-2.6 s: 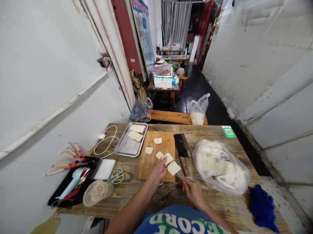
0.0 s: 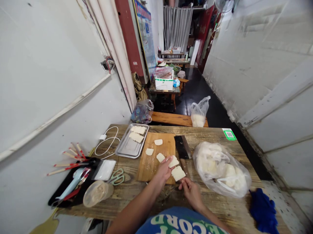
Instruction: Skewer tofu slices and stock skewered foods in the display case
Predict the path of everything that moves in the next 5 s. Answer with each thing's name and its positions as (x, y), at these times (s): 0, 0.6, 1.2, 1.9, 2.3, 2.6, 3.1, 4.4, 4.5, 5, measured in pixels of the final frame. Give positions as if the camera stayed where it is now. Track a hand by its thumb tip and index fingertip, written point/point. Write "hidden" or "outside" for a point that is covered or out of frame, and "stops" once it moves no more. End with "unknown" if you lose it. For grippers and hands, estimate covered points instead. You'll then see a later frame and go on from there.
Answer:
oblong white tofu slice: (158, 142) (159, 140) (160, 143) (160, 154) (164, 154) (164, 154) (164, 154) (169, 157) (169, 156) (169, 150)
left hand: (172, 157)/(172, 157) (159, 143)/(158, 139) (161, 146)/(159, 143) (161, 154)/(162, 152) (165, 154)/(164, 152) (165, 154)/(165, 152) (165, 155)/(164, 153) (168, 156)/(168, 155) (167, 155)/(169, 154) (178, 163)/(177, 162)
right hand: (183, 180)/(180, 187) (187, 179)/(185, 188) (185, 179)/(184, 187) (181, 181)/(180, 188) (183, 181)/(181, 188) (184, 180)/(182, 187) (183, 180)/(181, 187) (185, 179)/(183, 187) (185, 178)/(183, 185) (183, 175)/(180, 179)

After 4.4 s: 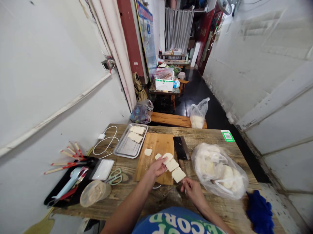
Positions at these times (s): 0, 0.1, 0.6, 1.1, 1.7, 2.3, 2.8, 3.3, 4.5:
bamboo skewer with white slices: (176, 170) (175, 169) (175, 163) (174, 159) (177, 163) (175, 166) (175, 166) (174, 168) (170, 165)
oblong white tofu slice: (168, 157) (168, 156) (168, 150) (168, 146) (170, 146) (166, 148) (166, 149) (165, 149) (162, 152)
left hand: (167, 157)/(167, 155) (166, 155)/(167, 155) (176, 164)/(176, 163) (175, 159)/(174, 158) (172, 155)/(175, 156) (170, 155)/(170, 153) (161, 147)/(164, 147) (163, 149)/(164, 147) (165, 156)/(166, 154)
right hand: (183, 180)/(181, 188) (183, 179)/(181, 185) (181, 175)/(178, 179) (183, 178)/(179, 182) (184, 178)/(180, 182) (182, 180)/(179, 184) (183, 180)/(179, 184) (182, 181)/(179, 186) (178, 177)/(175, 183)

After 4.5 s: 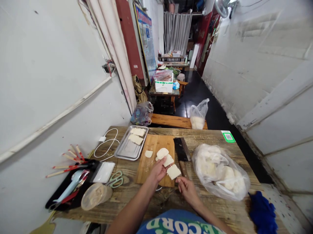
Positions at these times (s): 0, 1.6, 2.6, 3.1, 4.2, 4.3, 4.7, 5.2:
bamboo skewer with white slices: (171, 166) (146, 160) (131, 146) (133, 144) (131, 145) (131, 146) (129, 146) (139, 151)
oblong white tofu slice: (162, 153) (134, 152) (122, 143) (125, 143) (123, 145) (123, 145) (122, 145) (130, 148)
left hand: (166, 158)/(166, 156) (137, 157)/(140, 155) (129, 143)/(130, 141) (148, 153)/(150, 146) unknown
right hand: (178, 179)/(176, 184) (153, 165)/(154, 171) (179, 176)/(180, 176) (173, 173)/(174, 165) (146, 148)/(145, 148) (143, 148)/(143, 148) (141, 149)/(139, 150) (149, 157)/(149, 162)

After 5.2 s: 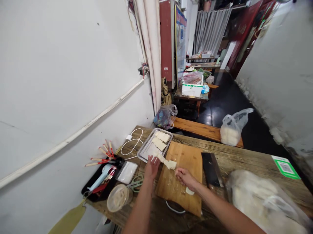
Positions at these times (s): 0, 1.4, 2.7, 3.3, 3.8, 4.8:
bamboo skewer with white slices: (167, 162) (227, 207) (229, 214) (225, 218) (225, 215) (220, 207)
oblong white tofu slice: (156, 154) (190, 155) (187, 157) stops
small white tofu slice: (173, 163) (173, 163) (173, 163) (173, 163) (175, 160) (190, 168)
rounded white tofu slice: (189, 191) (189, 191) (193, 186) (188, 175) (189, 173) hidden
left hand: (149, 157)/(153, 156) (192, 158)/(190, 154) (194, 189)/(192, 183) (187, 175)/(186, 173) (179, 165)/(179, 159) (190, 166)/(192, 163)
right hand: (176, 171)/(175, 176) (237, 224)/(232, 228) (236, 230)/(229, 230) (234, 233)/(225, 230) (235, 233)/(226, 231) (229, 223)/(220, 219)

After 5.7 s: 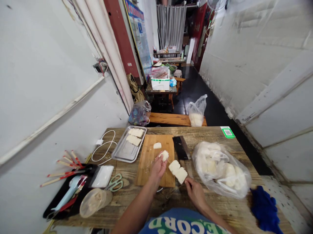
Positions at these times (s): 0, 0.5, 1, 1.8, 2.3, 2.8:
bamboo skewer with white slices: (178, 172) (177, 171) (176, 171) (172, 167) stops
right hand: (186, 181)/(183, 184) (186, 180)/(182, 183) (184, 180)/(181, 183) (180, 176)/(177, 177) stops

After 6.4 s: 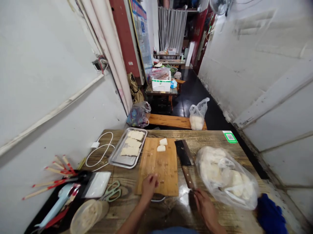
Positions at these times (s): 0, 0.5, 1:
clear plastic bag of white food blocks: (227, 177) (221, 169) (220, 168)
left hand: (156, 173)/(157, 181) (201, 195)/(202, 194) (227, 178)/(229, 168)
right hand: (195, 196)/(192, 191) (241, 180)/(240, 183) (253, 196)/(250, 193)

